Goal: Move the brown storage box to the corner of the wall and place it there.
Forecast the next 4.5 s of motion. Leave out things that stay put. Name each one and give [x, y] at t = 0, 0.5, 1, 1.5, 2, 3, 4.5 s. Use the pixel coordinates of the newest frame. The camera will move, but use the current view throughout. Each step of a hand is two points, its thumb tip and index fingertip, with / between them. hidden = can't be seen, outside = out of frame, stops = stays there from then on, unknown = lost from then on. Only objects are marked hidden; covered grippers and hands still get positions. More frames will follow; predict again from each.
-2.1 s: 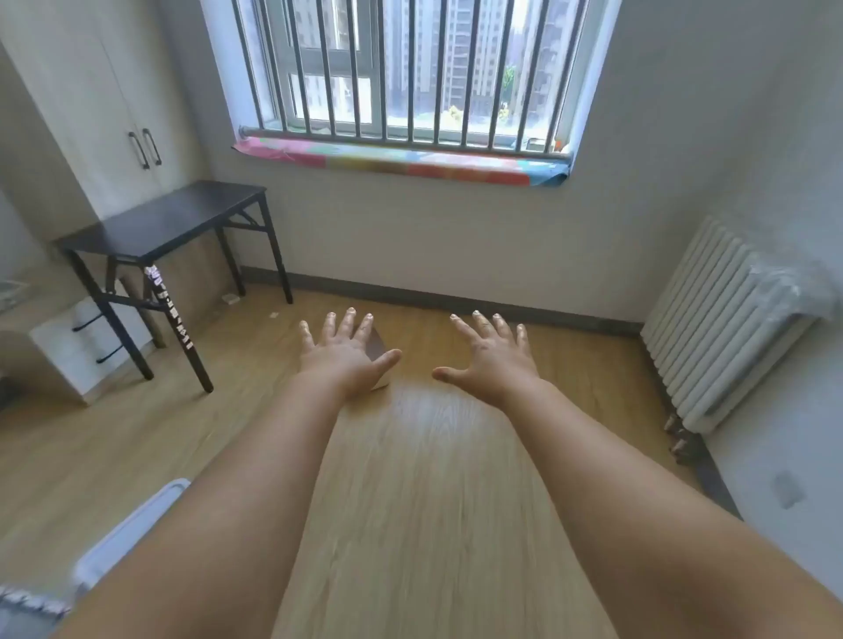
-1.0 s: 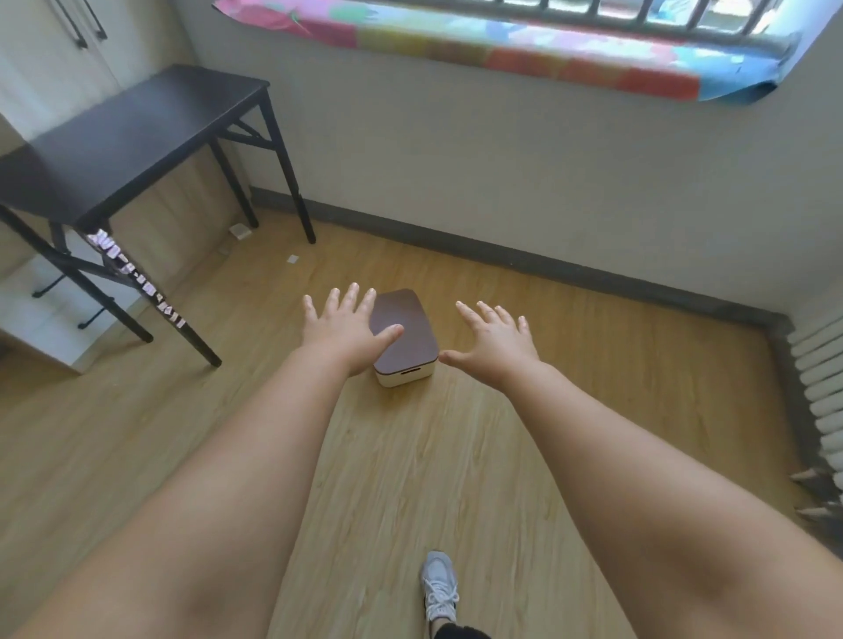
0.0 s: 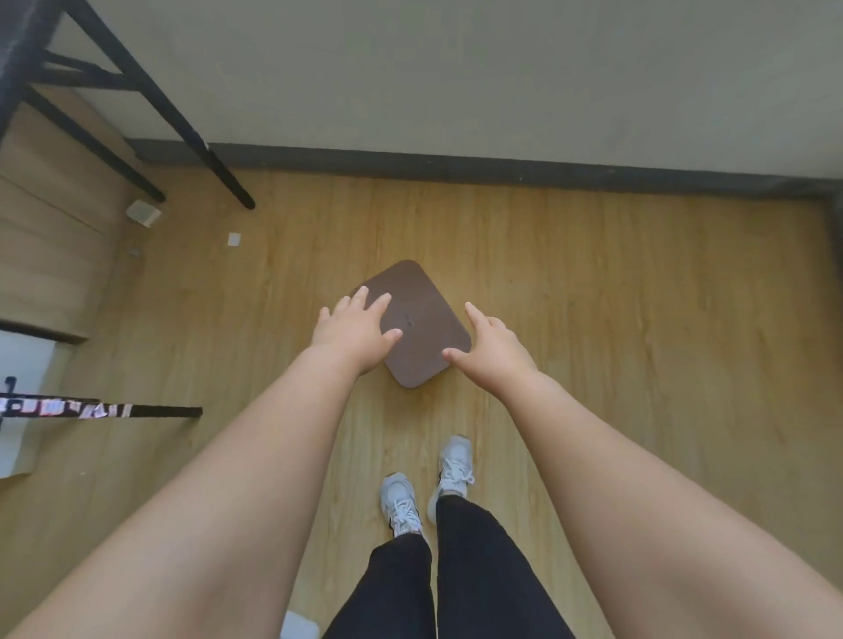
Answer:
brown-lidded storage box: [408, 323] [408, 323] [408, 323] [408, 323] [411, 326] [455, 292] [798, 299]
left hand: [398, 325]/[384, 289] [404, 284]/[392, 261] [391, 293]/[383, 275] [386, 295]/[376, 274] [391, 287]/[378, 279] [417, 241]/[392, 231] [781, 228]/[737, 213]
right hand: [446, 347]/[470, 298] [449, 309]/[477, 282] [432, 332]/[459, 324] [435, 354]/[459, 354] [432, 353]/[452, 358] [504, 318]/[529, 314] outside

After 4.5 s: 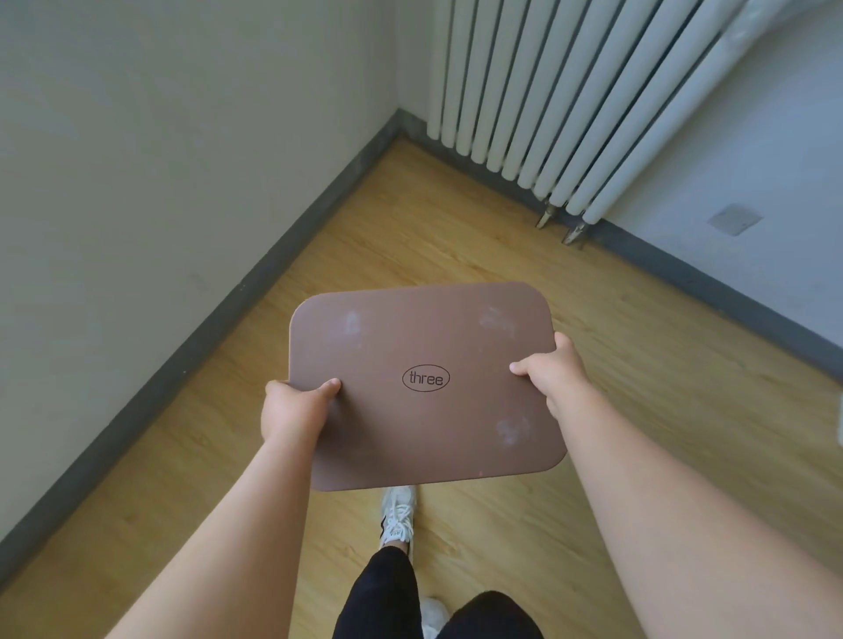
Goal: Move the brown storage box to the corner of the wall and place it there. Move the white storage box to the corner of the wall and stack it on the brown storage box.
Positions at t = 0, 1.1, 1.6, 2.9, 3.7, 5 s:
brown-lidded storage box: [425, 381] [442, 262] [425, 254] [378, 235] [390, 236] [390, 236]
left hand: [336, 377]/[296, 389] [399, 200]/[374, 224] [371, 195]/[356, 216] [345, 224]/[341, 222] [347, 198]/[325, 199] [305, 283]/[273, 330]
right hand: [514, 368]/[540, 338] [509, 160]/[518, 140] [457, 144]/[469, 132] [391, 165]/[394, 157] [377, 156]/[370, 138] [308, 253]/[238, 257]

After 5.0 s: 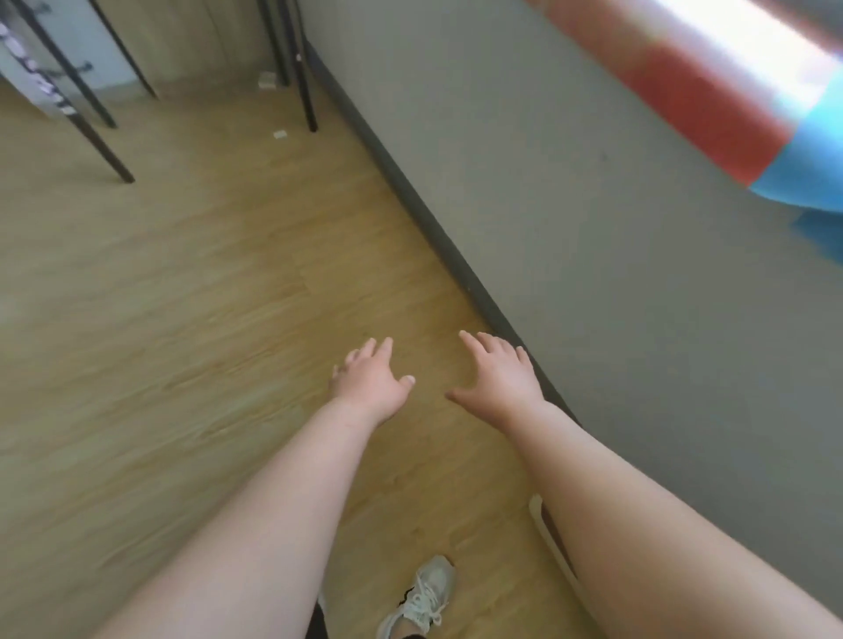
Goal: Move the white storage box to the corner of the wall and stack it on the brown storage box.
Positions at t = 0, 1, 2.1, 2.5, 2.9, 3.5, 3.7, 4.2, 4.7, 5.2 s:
left hand: [412, 371]/[385, 331] outside outside outside outside outside outside outside outside outside
right hand: [444, 387]/[464, 325] outside outside outside outside outside outside outside outside outside

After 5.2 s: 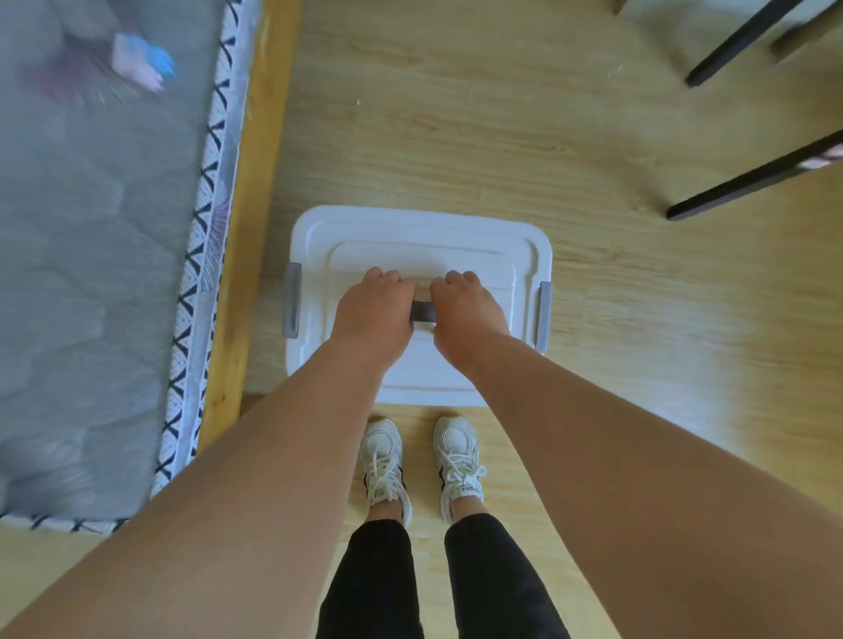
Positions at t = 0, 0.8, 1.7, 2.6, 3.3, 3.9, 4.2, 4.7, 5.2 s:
large white storage box with gray handle: [419, 308] [810, 517] outside outside outside outside outside outside outside
left hand: [399, 305]/[406, 301] outside outside outside outside outside outside outside outside
right hand: [452, 317]/[438, 301] outside outside outside outside outside outside outside outside

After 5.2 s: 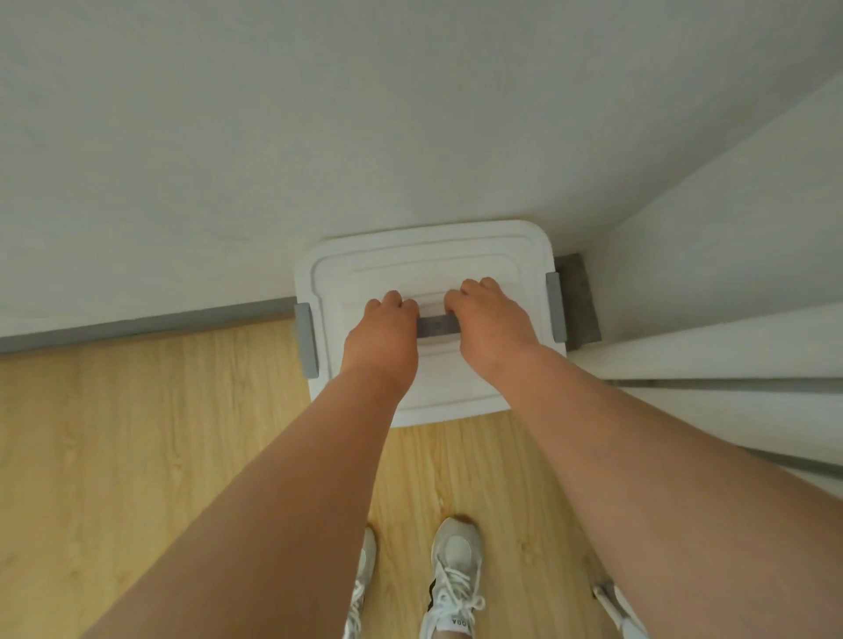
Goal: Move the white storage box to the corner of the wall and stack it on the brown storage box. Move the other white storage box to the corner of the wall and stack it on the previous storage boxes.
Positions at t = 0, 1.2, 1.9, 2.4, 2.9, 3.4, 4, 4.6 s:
left hand: [394, 329]/[407, 311] [395, 343]/[410, 308] [387, 374]/[412, 300] [385, 372]/[399, 297] [398, 374]/[398, 306] [481, 430]/[492, 351] outside outside
right hand: [477, 323]/[450, 307] [475, 332]/[445, 298] [467, 352]/[447, 300] [464, 352]/[478, 288] [487, 360]/[491, 294] [541, 452]/[571, 371] outside outside

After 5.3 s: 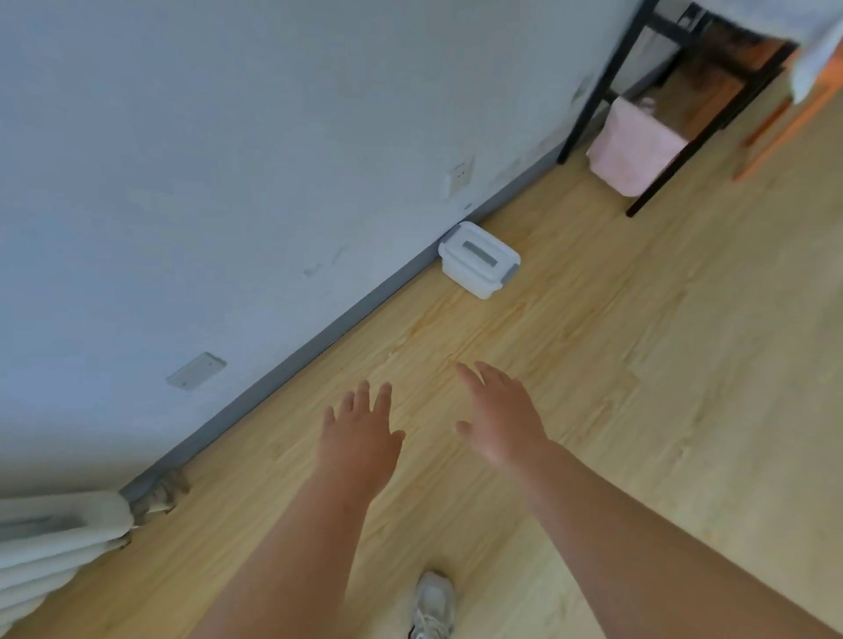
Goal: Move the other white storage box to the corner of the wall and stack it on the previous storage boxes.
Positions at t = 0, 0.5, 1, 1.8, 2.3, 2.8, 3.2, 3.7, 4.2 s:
small white storage box with gray handle: [478, 258] [478, 258] [478, 258] [478, 258] [479, 259] [481, 262] [489, 247] [476, 222] [408, 244]
left hand: [402, 423]/[384, 371] [495, 301]/[489, 264] [508, 243]/[506, 218] [498, 226]/[499, 212] [474, 246]/[481, 243] [480, 247]/[485, 245] [489, 231]/[490, 230] [467, 196]/[471, 196] [394, 228]/[401, 223]
right hand: [452, 416]/[459, 355] [519, 320]/[536, 279] [529, 251]/[547, 222] [517, 236]/[521, 221] [491, 254]/[493, 251] [486, 255]/[493, 251] [502, 237]/[502, 236] [495, 202]/[487, 196] [435, 199]/[423, 207]

